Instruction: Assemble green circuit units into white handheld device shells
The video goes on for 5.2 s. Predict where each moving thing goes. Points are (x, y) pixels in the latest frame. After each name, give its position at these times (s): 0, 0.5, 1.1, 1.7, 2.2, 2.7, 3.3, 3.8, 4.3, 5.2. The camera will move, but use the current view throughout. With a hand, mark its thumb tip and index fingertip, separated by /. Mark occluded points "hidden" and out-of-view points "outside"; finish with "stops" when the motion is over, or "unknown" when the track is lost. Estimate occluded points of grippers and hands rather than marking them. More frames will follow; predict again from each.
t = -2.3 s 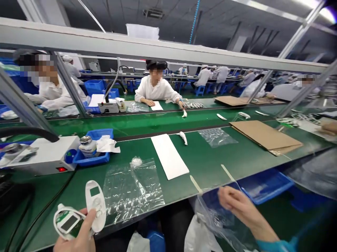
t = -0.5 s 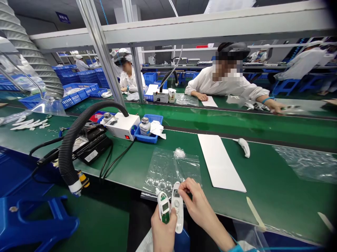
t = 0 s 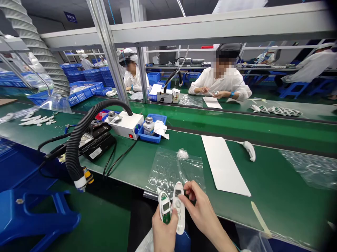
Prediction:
white device shell with green circuit board: (165, 208) (142, 210) (77, 221) (78, 218) (93, 207) (102, 226) (106, 225) (125, 215) (167, 216) (214, 175)
white front cover with window and buttons: (179, 207) (161, 205) (90, 207) (89, 207) (114, 203) (125, 218) (126, 218) (130, 215) (172, 217) (218, 176)
left hand: (176, 207)/(175, 205) (139, 206)/(143, 203) (57, 217)/(80, 211) (57, 216)/(81, 210) (75, 203)/(94, 200) (86, 219)/(101, 208) (101, 216)/(109, 208) (126, 208)/(126, 198) (164, 217)/(165, 205) (227, 173)/(225, 181)
right hand: (181, 193)/(184, 195) (154, 204)/(155, 206) (81, 195)/(83, 208) (80, 196)/(80, 208) (107, 195)/(105, 209) (123, 207)/(114, 220) (122, 216)/(118, 212) (122, 224)/(124, 208) (173, 206)/(163, 197) (232, 170)/(232, 172)

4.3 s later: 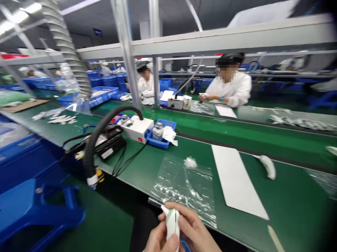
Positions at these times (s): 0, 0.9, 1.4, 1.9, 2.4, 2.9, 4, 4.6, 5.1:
white device shell with green circuit board: (172, 226) (239, 189) (249, 201) (241, 207) (237, 207) (237, 208) (228, 191) (220, 116) (220, 116)
white front cover with window and buttons: (177, 228) (244, 191) (250, 202) (242, 207) (238, 208) (238, 208) (230, 192) (220, 116) (220, 116)
white device shell with green circuit board: (332, 150) (332, 150) (332, 150) (332, 150) (332, 150) (332, 150) (332, 150) (251, 134) (206, 169)
left hand: (169, 227)/(170, 214) (240, 190)/(238, 198) (226, 183)/(240, 203) (219, 188)/(232, 208) (218, 189)/(231, 207) (218, 189)/(231, 209) (208, 183)/(204, 180) unknown
right hand: (179, 216)/(169, 205) (247, 187)/(246, 189) (256, 196)/(261, 206) (234, 191)/(236, 201) (231, 191)/(231, 200) (230, 192)/(230, 200) (220, 170)/(217, 177) (245, 134)/(250, 132) (220, 169)/(209, 157)

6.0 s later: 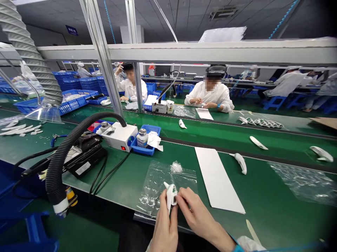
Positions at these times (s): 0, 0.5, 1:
white device shell with green circuit board: (171, 198) (149, 208) (155, 205)
left hand: (174, 202)/(168, 188) (160, 199)/(156, 192) (162, 202)/(156, 192)
right hand: (178, 198)/(181, 209) (176, 166)/(180, 173) (163, 200)/(166, 209)

